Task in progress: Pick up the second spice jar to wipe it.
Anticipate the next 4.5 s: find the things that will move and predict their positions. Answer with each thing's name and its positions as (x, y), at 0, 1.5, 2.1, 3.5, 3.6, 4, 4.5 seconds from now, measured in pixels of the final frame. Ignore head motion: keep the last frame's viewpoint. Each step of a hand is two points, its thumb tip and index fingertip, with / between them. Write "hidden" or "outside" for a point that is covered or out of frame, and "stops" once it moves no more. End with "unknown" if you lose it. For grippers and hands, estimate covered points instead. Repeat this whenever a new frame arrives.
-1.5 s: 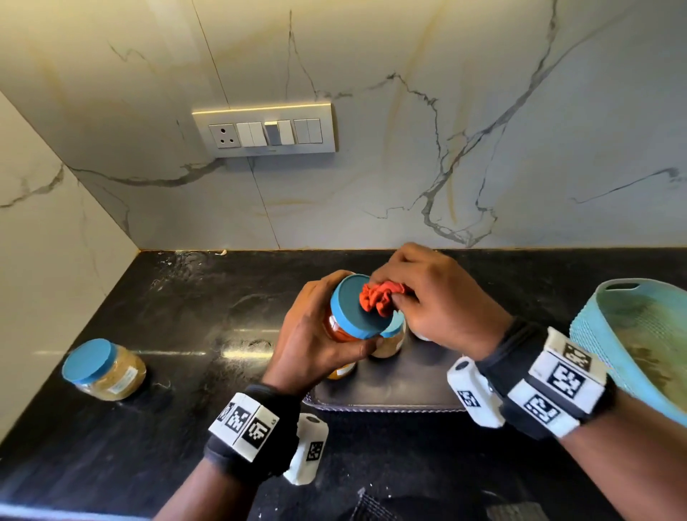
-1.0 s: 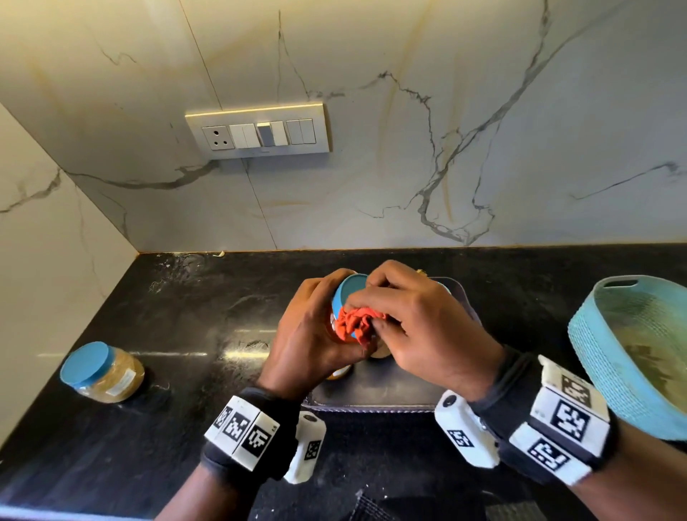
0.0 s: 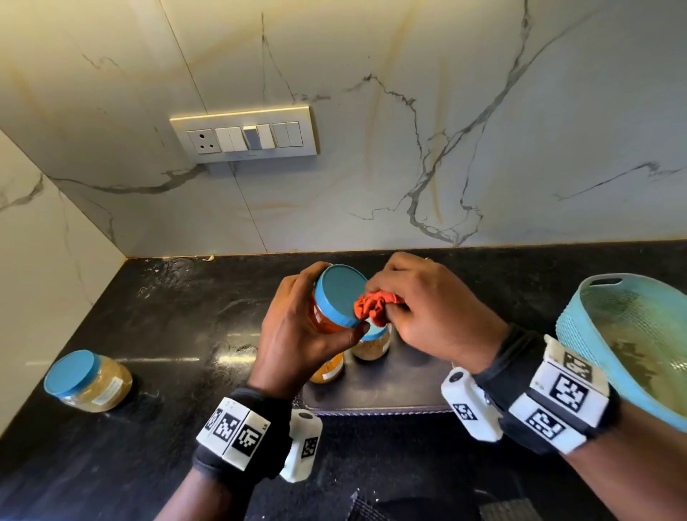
blue-lidded jar of red chilli powder: (336, 303) (351, 301) (337, 294) (340, 285) (344, 290) (335, 281) (336, 279)
crumpled red cloth: (376, 306) (355, 273) (352, 294) (358, 324) (362, 287) (366, 300) (365, 284)
left hand: (367, 328)/(334, 270) (384, 319)/(359, 259) (374, 318)/(342, 259) (345, 249)/(354, 265) (350, 255)/(358, 268) (334, 243)/(344, 253) (323, 241)/(353, 253)
right hand: (390, 305)/(365, 297) (371, 274)/(344, 257) (371, 294)/(339, 285) (369, 326)/(348, 321) (382, 283)/(354, 276) (379, 294)/(357, 291) (384, 282)/(360, 267)

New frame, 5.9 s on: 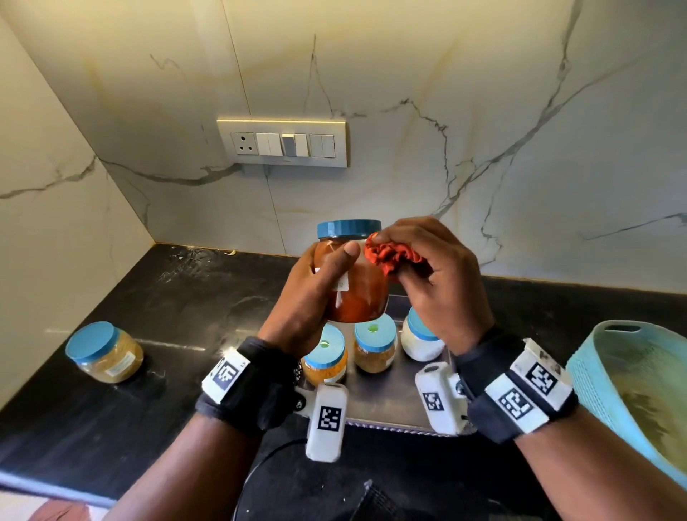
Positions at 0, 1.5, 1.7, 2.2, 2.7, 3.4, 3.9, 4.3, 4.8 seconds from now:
blue-lidded jar of red chilli powder: (352, 272) (344, 258) (333, 249) (353, 250) (359, 261) (347, 248) (345, 256) (341, 259) (333, 254)
crumpled red cloth: (390, 254) (387, 239) (364, 292) (401, 255) (398, 239) (384, 261) (393, 249) (363, 297) (359, 293)
left hand: (356, 245)/(354, 244) (329, 233)/(354, 228) (321, 223)/(345, 230) (330, 222)/(357, 230) (362, 234)/(352, 232) (339, 222)/(350, 224) (340, 223)/(348, 222) (333, 228)/(352, 239) (324, 223)/(339, 230)
right hand: (397, 262)/(381, 240) (385, 251)/(376, 222) (384, 296)/(359, 279) (391, 268)/(390, 237) (398, 248)/(385, 222) (392, 270)/(375, 246) (384, 262)/(378, 233) (370, 296)/(351, 292) (370, 298)/(347, 283)

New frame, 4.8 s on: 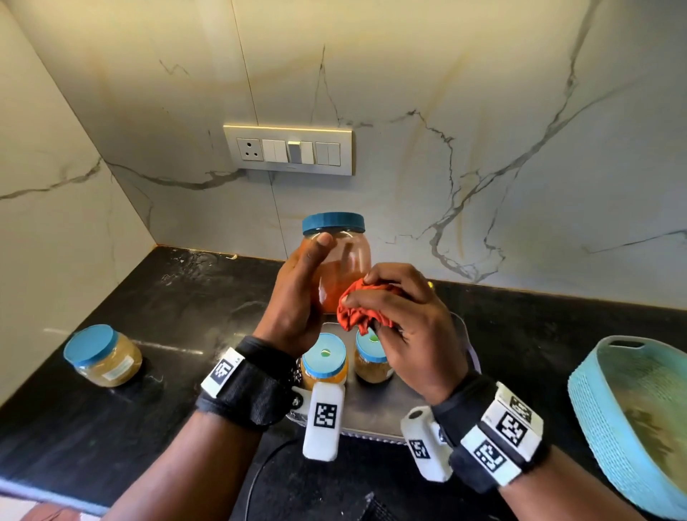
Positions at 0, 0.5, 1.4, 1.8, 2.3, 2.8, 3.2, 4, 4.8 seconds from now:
blue-lidded jar of red chilli powder: (338, 264) (330, 255) (348, 262) (334, 256) (335, 255) (341, 278) (335, 270) (323, 290) (256, 307)
crumpled red cloth: (364, 305) (367, 298) (374, 302) (369, 302) (384, 283) (359, 308) (360, 298) (349, 325) (298, 319)
left hand: (330, 234)/(344, 240) (307, 232)/(346, 240) (344, 235)/(356, 238) (316, 231)/(351, 237) (324, 228)/(351, 231) (354, 252)/(350, 261) (336, 238)/(354, 247) (312, 262)/(336, 269) (240, 284)/(281, 278)
right hand: (375, 310)/(352, 295) (379, 304)/(358, 285) (386, 298)/(361, 289) (387, 306)/(362, 290) (377, 291)/(370, 268) (371, 309)/(348, 302) (382, 298)/(353, 286) (356, 326)/(336, 321) (308, 322)/(281, 305)

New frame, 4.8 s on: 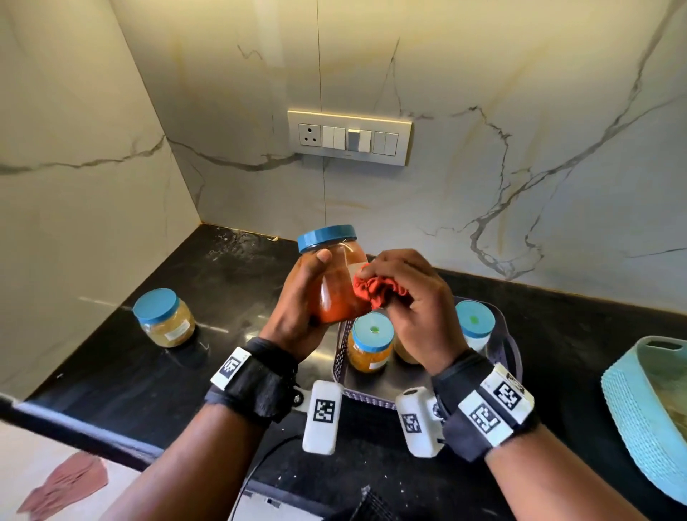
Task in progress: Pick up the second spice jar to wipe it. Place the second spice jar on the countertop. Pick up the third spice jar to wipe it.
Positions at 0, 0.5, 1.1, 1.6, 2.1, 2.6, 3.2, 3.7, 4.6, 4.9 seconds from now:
blue-lidded jar of red chilli powder: (336, 275) (310, 305) (265, 295) (209, 313) (214, 302) stops
blue-lidded jar of orange chicken masala: (370, 343) (370, 343) (370, 343) (370, 343) (370, 343) (370, 343) (370, 343) (373, 340) (385, 302) (413, 316)
crumpled red cloth: (377, 288) (330, 294) (283, 324) (277, 330) (275, 335) (301, 338) (375, 324) (488, 348) (463, 302) (473, 268)
left hand: (331, 251)/(356, 252) (306, 267)/(326, 269) (250, 256)/(279, 265) (218, 287)/(207, 280) (218, 292)/(210, 266) (215, 302)/(212, 272) (283, 296)/(282, 294) (381, 365)/(359, 312) (400, 313)/(366, 271) (427, 336)/(403, 283)
right hand: (384, 292)/(364, 273) (342, 291)/(319, 275) (292, 332)/(267, 318) (283, 338)/(264, 322) (282, 337)/(263, 323) (309, 342)/(288, 326) (377, 332)/(359, 310) (480, 353)/(475, 329) (462, 299)/(463, 279) (479, 270)/(481, 242)

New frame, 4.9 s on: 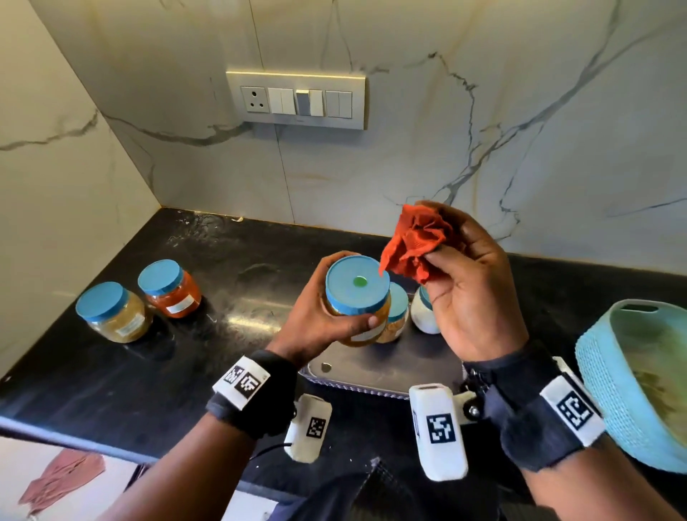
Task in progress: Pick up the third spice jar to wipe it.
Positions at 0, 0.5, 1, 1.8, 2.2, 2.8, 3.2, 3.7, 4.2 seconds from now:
blue-lidded jar of orange chicken masala: (359, 300) (361, 289) (364, 260) (383, 269) (368, 259) (372, 262) (378, 255) (382, 269) (394, 274)
crumpled red cloth: (416, 243) (370, 278) (375, 283) (404, 255) (398, 288) (410, 285) (400, 278) (397, 246) (419, 260)
left hand: (375, 320)/(353, 263) (387, 318)/(368, 256) (390, 298)/(372, 240) (407, 311)/(396, 247) (392, 297)/(374, 238) (397, 301)/(380, 241) (401, 292)/(384, 234) (404, 306)/(389, 240) (410, 311)/(396, 252)
right hand: (423, 245)/(423, 213) (380, 284)/(369, 257) (381, 287)/(368, 270) (403, 260)/(397, 246) (404, 292)/(391, 282) (415, 287)/(401, 283) (404, 283)/(395, 277) (394, 247)/(399, 251) (418, 264)/(421, 264)

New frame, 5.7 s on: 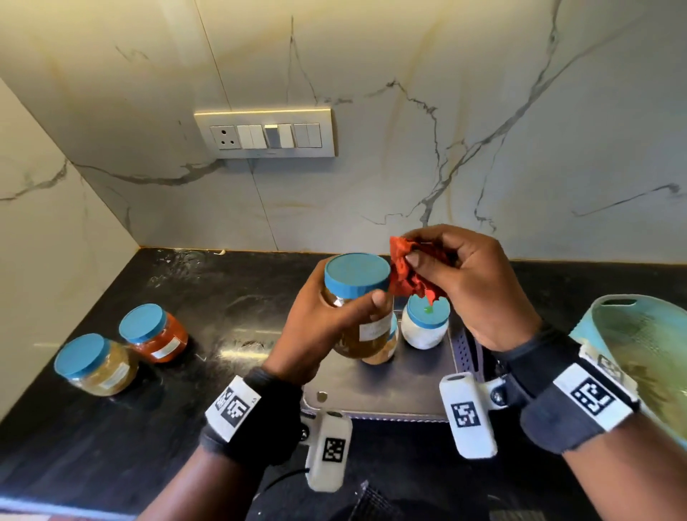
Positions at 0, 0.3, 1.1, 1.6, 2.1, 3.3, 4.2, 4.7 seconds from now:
blue-lidded jar of orange chicken masala: (360, 304) (355, 300) (346, 297) (350, 300) (344, 288) (346, 280) (354, 279) (360, 274)
crumpled red cloth: (413, 270) (401, 270) (362, 289) (370, 303) (370, 311) (387, 272) (390, 262) (406, 247)
left hand: (383, 301)/(358, 266) (355, 265)/(359, 258) (344, 249)/(359, 263) (352, 269)/(374, 259) (348, 251)/(368, 255) (326, 248)/(366, 257) (351, 251)/(361, 254) (354, 239)/(370, 242)
right hand: (407, 256)/(402, 238) (392, 271)/(387, 245) (368, 292)/(350, 279) (372, 307)/(359, 288) (371, 315)/(359, 295) (378, 276)/(373, 254) (378, 263)/(377, 238) (394, 246)/(391, 221)

